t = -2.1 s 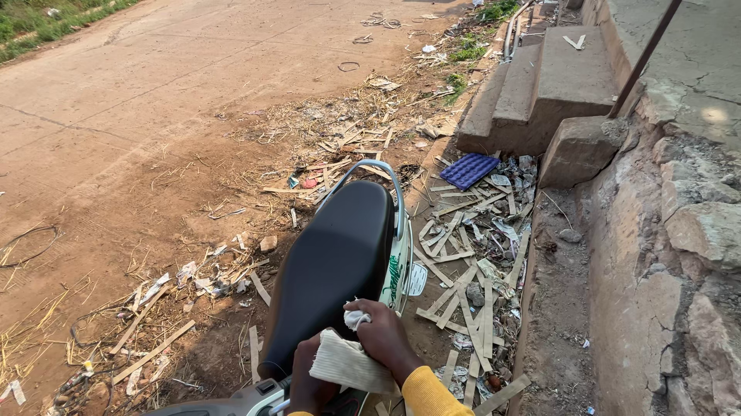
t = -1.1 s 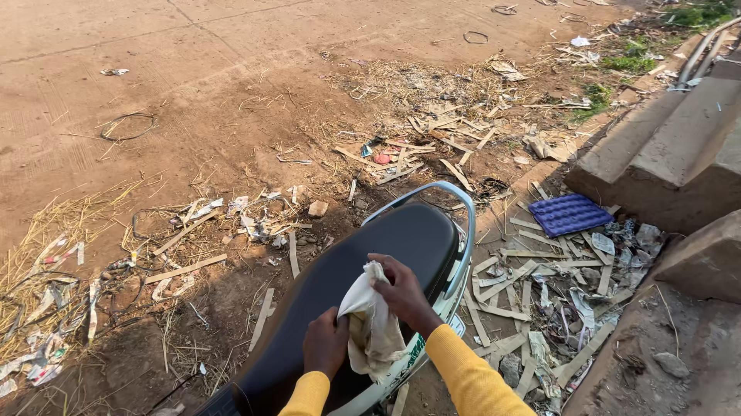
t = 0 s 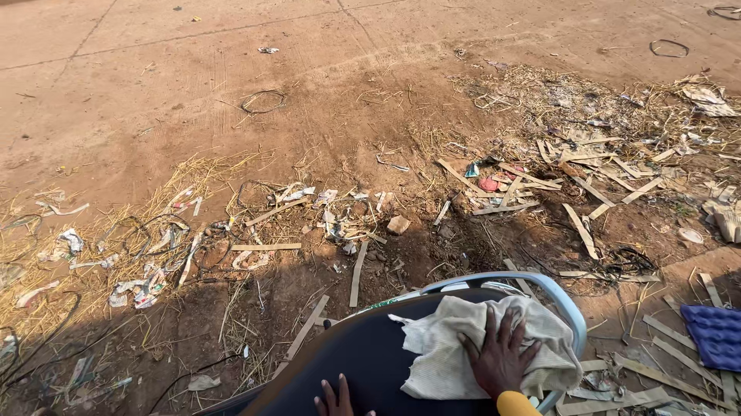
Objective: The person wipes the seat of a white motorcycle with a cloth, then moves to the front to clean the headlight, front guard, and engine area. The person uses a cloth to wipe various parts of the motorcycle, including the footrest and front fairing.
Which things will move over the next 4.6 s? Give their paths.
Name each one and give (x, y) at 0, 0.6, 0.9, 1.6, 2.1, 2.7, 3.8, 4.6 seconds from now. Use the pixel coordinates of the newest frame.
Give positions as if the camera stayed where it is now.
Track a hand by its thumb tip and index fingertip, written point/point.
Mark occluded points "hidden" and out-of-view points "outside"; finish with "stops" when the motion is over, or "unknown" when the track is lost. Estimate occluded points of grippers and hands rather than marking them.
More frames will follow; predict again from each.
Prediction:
off-white cleaning cloth: (480, 344) (408, 379) (444, 379) (429, 402) (446, 399) (411, 393) (410, 351) (357, 329)
left hand: outside/(354, 389) outside/(350, 385) outside/(341, 377) outside/(340, 379) outside/(335, 381) outside/(330, 373) outside/(330, 377) outside/(337, 386)
right hand: (461, 337)/(490, 308) outside/(368, 388) (443, 404)/(418, 361) outside outside/(411, 387) outside/(379, 410) (404, 389)/(391, 356) (347, 350)/(329, 324)

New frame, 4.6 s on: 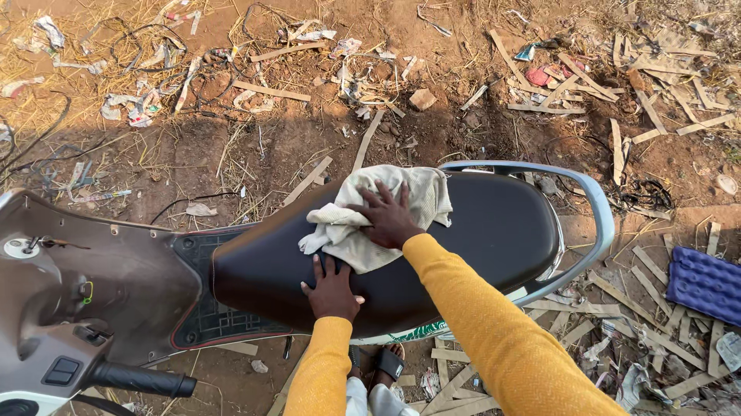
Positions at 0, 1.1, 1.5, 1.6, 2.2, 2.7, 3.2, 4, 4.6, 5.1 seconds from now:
off-white cleaning cloth: (376, 215) (459, 191) (512, 200) (516, 208) (483, 265) (511, 160) (490, 156) (529, 315) (536, 286) (442, 335)
left hand: (361, 302)/(347, 261) (343, 285)/(336, 255) (338, 280)/(333, 254) (339, 281)/(336, 254) (350, 278)/(348, 253) (428, 290)/(351, 254) (434, 290)/(355, 254) (429, 294)/(353, 253) (424, 284)/(365, 249) (429, 293)/(453, 249)
right hand: (363, 232)/(349, 203) (457, 182)/(469, 172) (524, 203)/(544, 204) (499, 218)/(528, 194) (488, 286)/(477, 248) (505, 183)/(506, 150) (506, 172)/(510, 168) (501, 317)/(508, 318) (533, 290)/(545, 287) (412, 346)/(428, 329)

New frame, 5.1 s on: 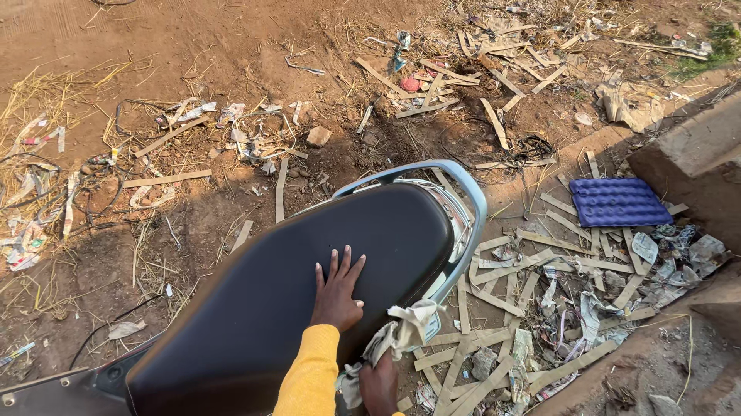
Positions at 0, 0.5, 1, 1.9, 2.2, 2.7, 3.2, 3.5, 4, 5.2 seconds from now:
off-white cleaning cloth: (391, 339) (445, 261) (424, 296) (427, 195) (450, 208) (493, 246) (456, 178) (465, 205) (457, 204) (457, 218)
left hand: (358, 306)/(362, 257) (350, 302)/(359, 256) (349, 297)/(360, 256) (412, 294)/(383, 258) (419, 293)/(383, 255) (432, 243)/(387, 239) (467, 199)/(413, 206) (474, 196)/(416, 205) stops
right hand: (368, 362)/(378, 339) (432, 281)/(441, 263) (417, 300)/(423, 310) (425, 208)/(419, 188) (442, 227)/(452, 204) (511, 253)/(493, 247) (467, 179)/(464, 185) (458, 210)/(456, 214) (458, 208)/(452, 206) (472, 235)/(469, 235)

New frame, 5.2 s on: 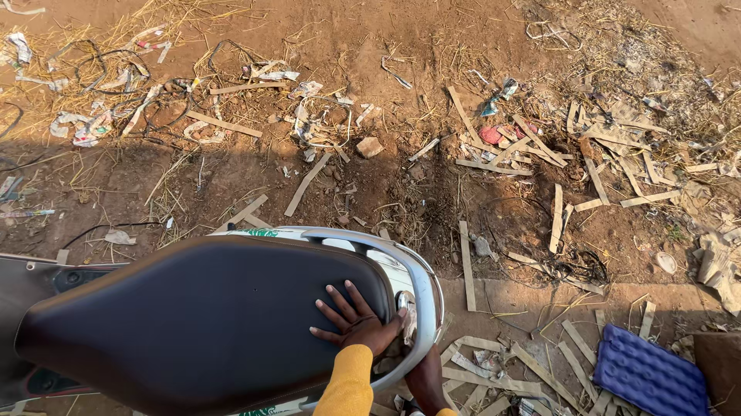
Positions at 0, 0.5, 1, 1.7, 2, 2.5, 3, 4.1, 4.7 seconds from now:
off-white cleaning cloth: (408, 318) (399, 277) (435, 338) (446, 351) (439, 292) (444, 307) (440, 326) (447, 355) (406, 397)
right hand: (410, 347)/(410, 343) (415, 314)/(415, 301) (439, 364)/(427, 352) (437, 337)/(430, 324) (431, 319)/(432, 303) (452, 325)/(443, 302) (447, 349)/(435, 333) (440, 369)/(440, 355) outside

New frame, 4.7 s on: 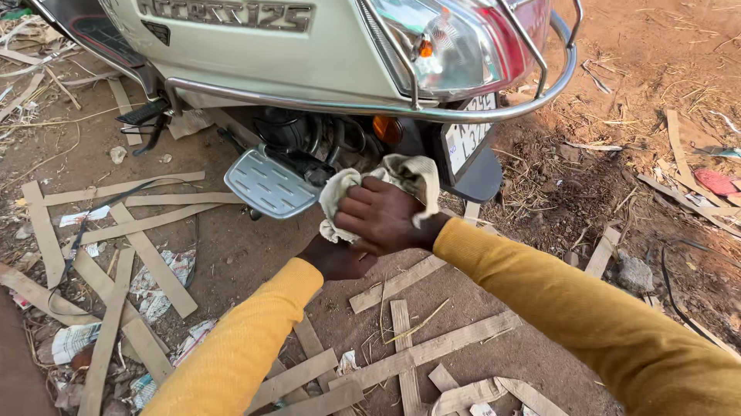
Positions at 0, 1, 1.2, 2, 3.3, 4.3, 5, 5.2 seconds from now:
off-white cleaning cloth: (380, 191) (360, 172) (354, 171) (364, 174) (367, 182) (371, 185) (371, 189) (372, 179)
left hand: (383, 254)/(381, 242) (382, 182)/(378, 182) (370, 170)/(358, 170) (375, 181)/(375, 180) (379, 187)/(379, 200) (376, 185)/(370, 193) (362, 169)/(373, 171) (369, 173)/(376, 178)
right hand: (352, 237)/(344, 209) (395, 188)/(394, 189) (415, 199)/(422, 201) (396, 197)/(399, 192) (392, 204)/(398, 195) (387, 203)/(396, 194) (392, 201)/(398, 193) (393, 198)/(396, 195)

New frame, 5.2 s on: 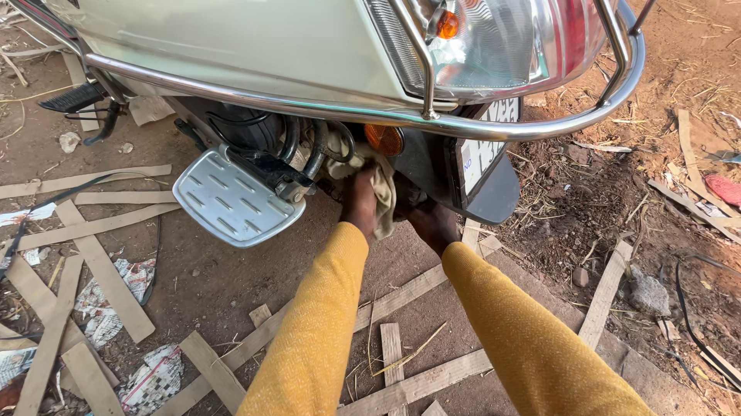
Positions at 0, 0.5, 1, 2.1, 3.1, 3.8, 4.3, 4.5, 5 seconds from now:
off-white cleaning cloth: (376, 183) (381, 187) (385, 191) (388, 179) (362, 184) (373, 267) (355, 244) (349, 242) (370, 242)
left hand: (373, 175)/(380, 181) (354, 157)/(362, 157) (372, 163)/(379, 163) (377, 171)/(379, 168) (387, 178)/(387, 180) (372, 219)/(373, 230) (345, 214)/(340, 207) (332, 210)/(294, 197) (351, 244)/(339, 216)
right hand: (402, 209)/(405, 203) (403, 214)/(411, 203) (400, 214)/(421, 192) (395, 217)/(422, 191) (404, 200)/(422, 191) (398, 207)/(425, 185) (367, 224)/(366, 226) (376, 211)/(368, 217) (385, 214)/(379, 200)

